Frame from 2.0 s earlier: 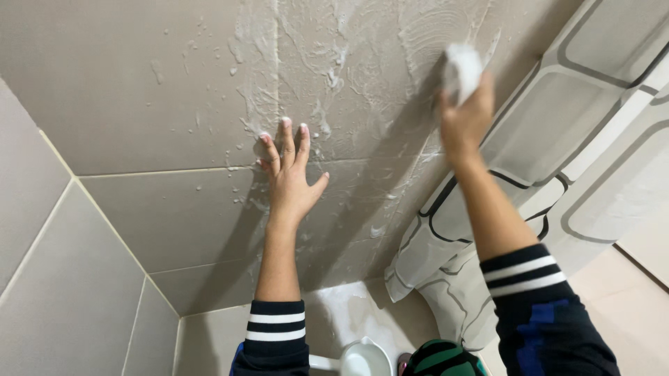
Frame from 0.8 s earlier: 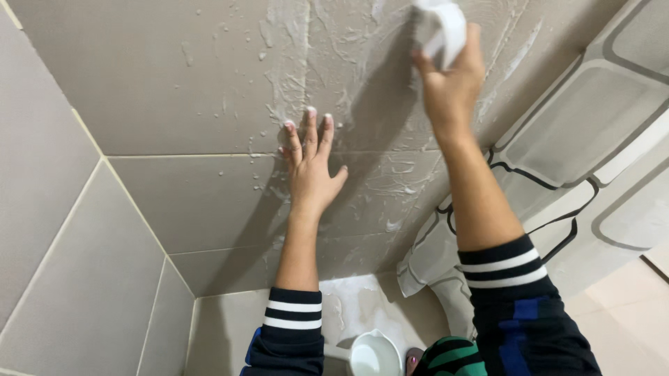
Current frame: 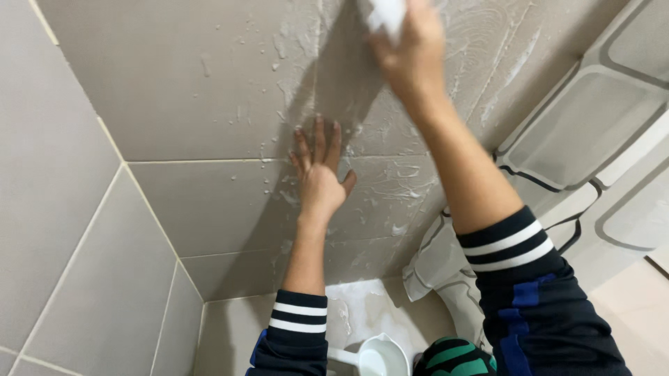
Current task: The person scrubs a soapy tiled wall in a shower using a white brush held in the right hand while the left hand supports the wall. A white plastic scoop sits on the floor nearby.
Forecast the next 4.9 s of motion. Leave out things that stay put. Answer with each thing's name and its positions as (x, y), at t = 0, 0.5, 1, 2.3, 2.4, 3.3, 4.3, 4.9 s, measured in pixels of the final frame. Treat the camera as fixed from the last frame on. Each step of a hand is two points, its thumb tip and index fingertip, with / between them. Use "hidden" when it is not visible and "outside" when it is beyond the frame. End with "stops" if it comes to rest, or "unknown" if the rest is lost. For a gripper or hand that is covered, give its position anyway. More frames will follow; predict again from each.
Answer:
white scrub brush: (385, 13) hidden hidden (424, 86) (436, 105) (431, 154) (404, 346) (382, 335)
white plastic scoop: (382, 358) (382, 358) (382, 358) (382, 358) (382, 358) (382, 358) (382, 358) (392, 335)
left hand: (356, 178)/(337, 126) (350, 174)/(323, 123) (348, 181)/(319, 130) (345, 185)/(325, 135) (345, 185)/(324, 135) (339, 185)/(324, 136) (357, 228)/(354, 206) (380, 348)/(362, 349)

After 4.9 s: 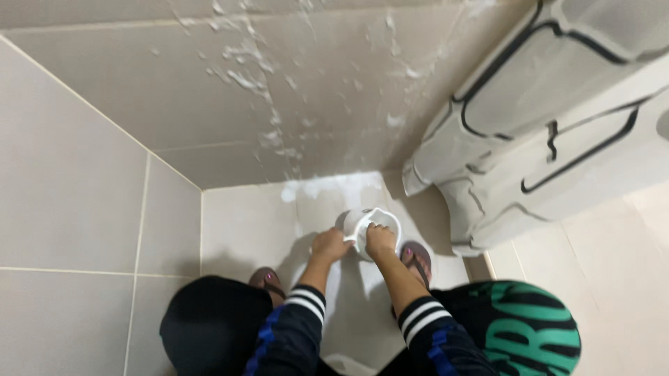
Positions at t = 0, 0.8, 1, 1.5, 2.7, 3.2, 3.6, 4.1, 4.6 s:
white scrub brush: (368, 230) (370, 120) outside outside outside outside outside outside outside
left hand: (360, 244)/(343, 242) (356, 249)/(343, 253) (355, 222)/(348, 202) (310, 74)/(277, 16) (312, 65)/(256, 1) (309, 68)/(252, 2) (306, 69)/(253, 4) (297, 71)/(238, 2) (291, 78)/(225, 16)
right hand: (371, 241)/(372, 228) (371, 140)/(371, 125) outside outside outside outside outside outside outside

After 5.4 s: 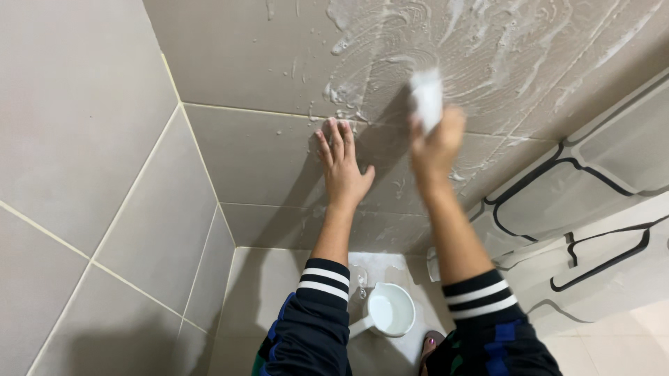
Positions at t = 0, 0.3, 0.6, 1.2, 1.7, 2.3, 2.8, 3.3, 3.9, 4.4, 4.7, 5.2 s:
white scrub brush: (425, 99) (419, 105) (394, 138) (509, 117) (512, 137) (473, 142) (475, 142) (513, 133) (501, 154) (454, 148) (472, 136) (469, 132)
left hand: (374, 172)/(348, 120) (373, 170)/(348, 120) (373, 172)/(348, 122) (375, 169)/(347, 122) (390, 178)/(383, 128) (394, 186)/(391, 138) (393, 187)/(389, 140) (391, 189)/(389, 141) (392, 189)/(390, 141) (382, 189)/(378, 141) (377, 190)/(370, 140) (372, 191)/(361, 141)
right hand: (413, 119)/(426, 115) (409, 125)/(429, 118) (392, 150)/(412, 143) (487, 122)/(520, 119) (492, 140)/(518, 141) (469, 150)/(493, 147) (466, 151)/(487, 152) (493, 137)/(517, 141) (480, 153)/(508, 156) (442, 152)/(466, 152) (453, 144)/(475, 144) (446, 139)/(472, 137)

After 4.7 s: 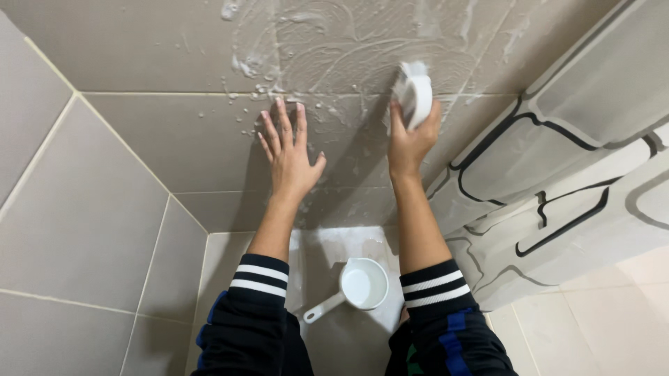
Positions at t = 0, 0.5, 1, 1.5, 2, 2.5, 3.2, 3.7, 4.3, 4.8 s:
white scrub brush: (412, 95) (408, 91) (378, 90) (316, 107) (269, 110) (271, 108) outside (396, 28) (380, 66) (379, 81)
left hand: (323, 164)/(303, 110) (317, 166)/(294, 113) (310, 166)/(277, 114) (306, 168)/(271, 114) (310, 162)/(277, 118) (308, 164)/(274, 116) (327, 154)/(294, 99) (327, 154)/(297, 100) (342, 160)/(325, 105) (344, 162)/(326, 105)
right hand: (393, 105)/(416, 103) (384, 101)/(411, 96) (357, 106)/(377, 102) (310, 122)/(324, 116) (274, 124)/(284, 113) (280, 123)/(287, 114) (378, 7)/outside (384, 45)/(403, 39) (376, 84)/(397, 72) (372, 102)/(392, 92)

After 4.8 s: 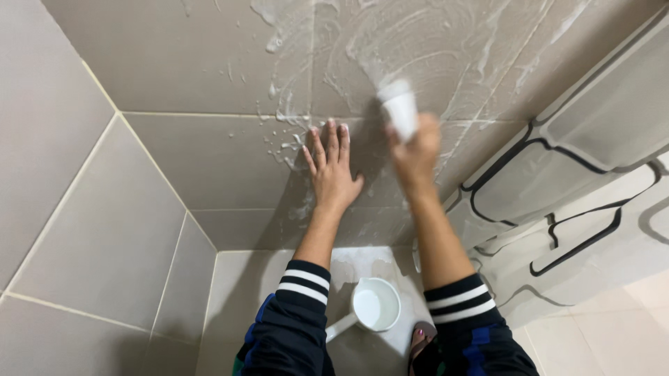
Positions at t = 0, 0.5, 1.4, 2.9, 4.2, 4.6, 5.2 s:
white scrub brush: (398, 109) (433, 116) (465, 127) (472, 123) (455, 138) (471, 144) (481, 127)
left hand: (361, 183)/(347, 130) (357, 183)/(345, 132) (378, 190)/(372, 140) (375, 192)/(368, 144) (367, 192)/(368, 143) stops
right hand: (391, 128)/(411, 119) (416, 129)/(440, 124) (444, 133)/(471, 131) (465, 131)/(483, 134) (443, 143)/(468, 142) (459, 140)/(493, 140) (462, 129)/(495, 128)

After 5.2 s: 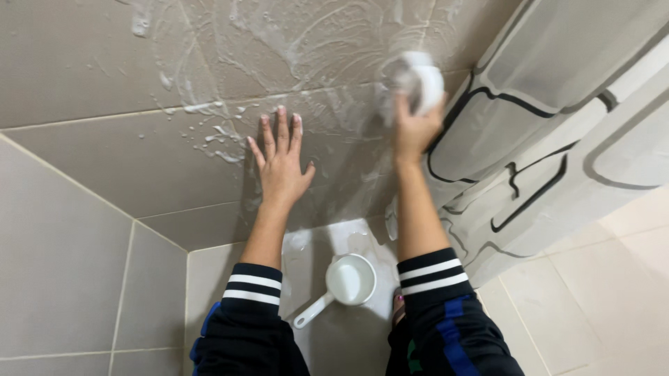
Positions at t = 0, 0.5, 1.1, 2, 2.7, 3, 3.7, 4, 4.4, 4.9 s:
white scrub brush: (416, 86) (424, 88) (387, 101) (325, 100) (331, 103) (332, 103) (387, 77) (290, 105) (280, 118) (249, 108)
left hand: (311, 173)/(299, 121) (307, 174)/(296, 124) (298, 175)/(276, 125) (344, 171)/(254, 99) outside/(444, 268) outside/(461, 318) (274, 177)/(198, 96) (284, 170)/(243, 132) (284, 176)/(249, 132) (279, 166)/(236, 123)
right hand: (397, 91)/(430, 84) (401, 86)/(436, 82) (372, 107)/(398, 104) (312, 118)/(337, 116) (323, 120)/(345, 125) (323, 118)/(345, 124) (368, 91)/(402, 80) (293, 116)/(313, 105) (284, 131)/(297, 122) (256, 127)/(271, 114)

